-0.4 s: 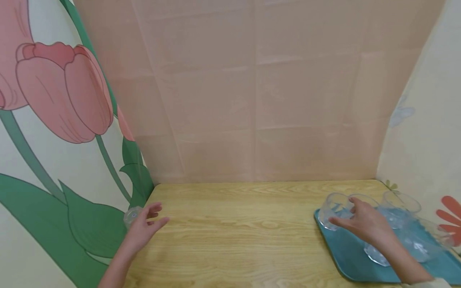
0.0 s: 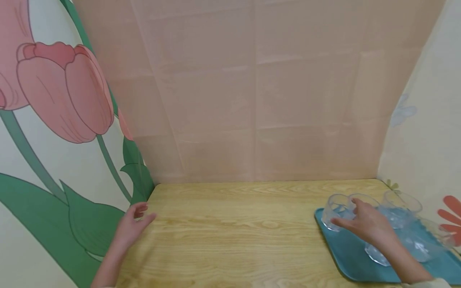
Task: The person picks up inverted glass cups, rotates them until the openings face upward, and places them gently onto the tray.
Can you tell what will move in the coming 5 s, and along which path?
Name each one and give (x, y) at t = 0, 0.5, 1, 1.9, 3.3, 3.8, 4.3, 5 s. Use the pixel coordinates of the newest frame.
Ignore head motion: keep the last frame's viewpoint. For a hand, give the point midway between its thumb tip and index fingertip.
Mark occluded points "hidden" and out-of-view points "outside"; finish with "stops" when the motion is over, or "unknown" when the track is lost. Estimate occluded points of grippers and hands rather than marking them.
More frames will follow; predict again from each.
left hand: (159, 209) (152, 209) (147, 210) (142, 213) (141, 219) (143, 223) (144, 223) (148, 219)
right hand: (351, 210) (352, 210) (349, 210) (349, 207) (347, 210) (347, 210) (348, 209) (343, 195)

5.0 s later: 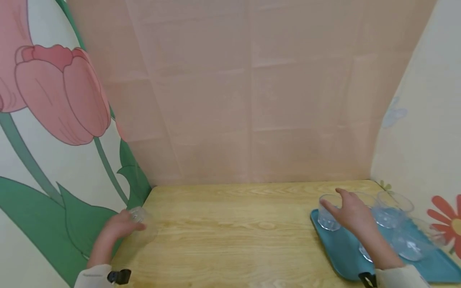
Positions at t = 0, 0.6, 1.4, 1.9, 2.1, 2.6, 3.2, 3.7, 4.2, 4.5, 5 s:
clear glass cup: (142, 222) (148, 215) (167, 212) (188, 211) (199, 212) (216, 212) (236, 212) (248, 215) (254, 215) (257, 215) (262, 217)
left hand: (144, 221) (154, 216) (175, 214) (195, 211) (202, 212) (218, 212) (236, 213) (249, 216) (254, 216) (257, 217) (262, 218)
right hand: (338, 195) (333, 193) (321, 198) (312, 205) (308, 205) (300, 207) (288, 212) (281, 214) (280, 215) (279, 217) (278, 219)

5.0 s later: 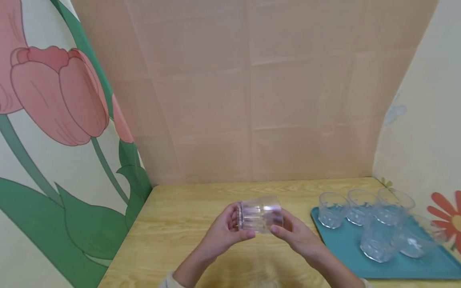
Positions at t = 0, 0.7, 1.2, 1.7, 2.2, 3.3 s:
clear glass cup: (259, 216) (264, 216) (270, 217) (283, 216) (299, 218) (336, 233)
left hand: (260, 217) (266, 219) (272, 223) (274, 225) (283, 223) (313, 235)
right hand: (276, 217) (281, 217) (288, 217) (302, 214) (321, 216) (349, 229)

